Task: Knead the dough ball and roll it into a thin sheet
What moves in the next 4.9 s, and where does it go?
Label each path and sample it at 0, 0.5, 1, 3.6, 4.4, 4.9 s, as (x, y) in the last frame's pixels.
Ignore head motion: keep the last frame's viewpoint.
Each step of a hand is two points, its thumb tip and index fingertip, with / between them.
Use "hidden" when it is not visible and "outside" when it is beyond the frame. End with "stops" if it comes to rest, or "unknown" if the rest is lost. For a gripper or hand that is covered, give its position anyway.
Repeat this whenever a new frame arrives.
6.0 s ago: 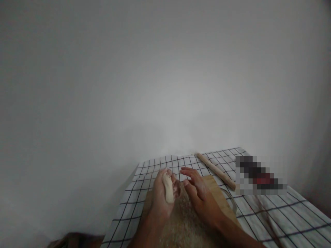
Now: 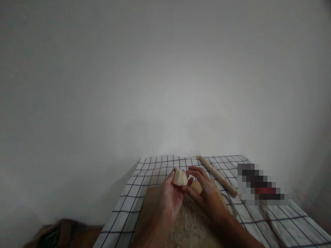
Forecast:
white dough ball: (180, 178) (187, 185) (181, 182) (176, 187) (189, 175) (183, 199)
left hand: (178, 171)/(180, 170) (186, 175)/(190, 178) (179, 170)/(185, 171) (178, 170)/(179, 175) unknown
right hand: (188, 189)/(185, 175) (187, 192)/(188, 174) (188, 189)/(185, 179) (183, 198)/(181, 176) (192, 183)/(187, 171) (199, 179)/(191, 171)

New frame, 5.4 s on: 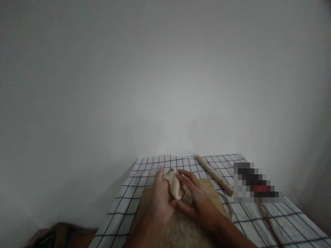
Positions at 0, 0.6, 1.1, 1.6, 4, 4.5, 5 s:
white dough ball: (174, 186) (179, 188) (178, 184) (177, 181) hidden (191, 187) (205, 180)
left hand: (169, 167)/(177, 168) (179, 172)/(186, 171) unknown
right hand: (177, 204)/(176, 178) (184, 187)/(177, 174) (191, 183)/(186, 170) (183, 189)/(181, 176) (175, 221)/(178, 176) (182, 192)/(181, 172) (203, 164)/(202, 175)

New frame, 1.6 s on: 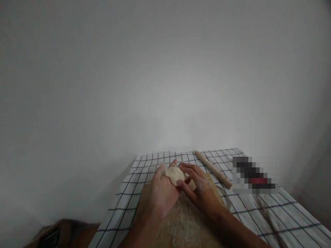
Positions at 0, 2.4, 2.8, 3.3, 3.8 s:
white dough ball: (175, 176) hidden (189, 181) (203, 174) (184, 178)
right hand: (182, 184)/(179, 171) (174, 214)/(176, 171) (181, 186)/(179, 167) (201, 159)/(200, 170) (202, 162)/(181, 175)

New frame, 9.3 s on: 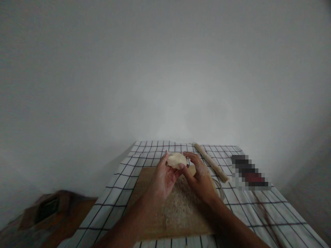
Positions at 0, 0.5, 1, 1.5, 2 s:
white dough ball: (177, 161) (178, 162) (183, 173) (186, 169) (186, 165)
left hand: (169, 153)/(177, 154) (175, 154)/(178, 152) (181, 159)/(187, 159) (195, 172)/(195, 175) unknown
right hand: (185, 165)/(183, 155) (183, 169)/(183, 160) (186, 164)/(180, 160) (195, 158)/(191, 169) (189, 161)/(185, 168)

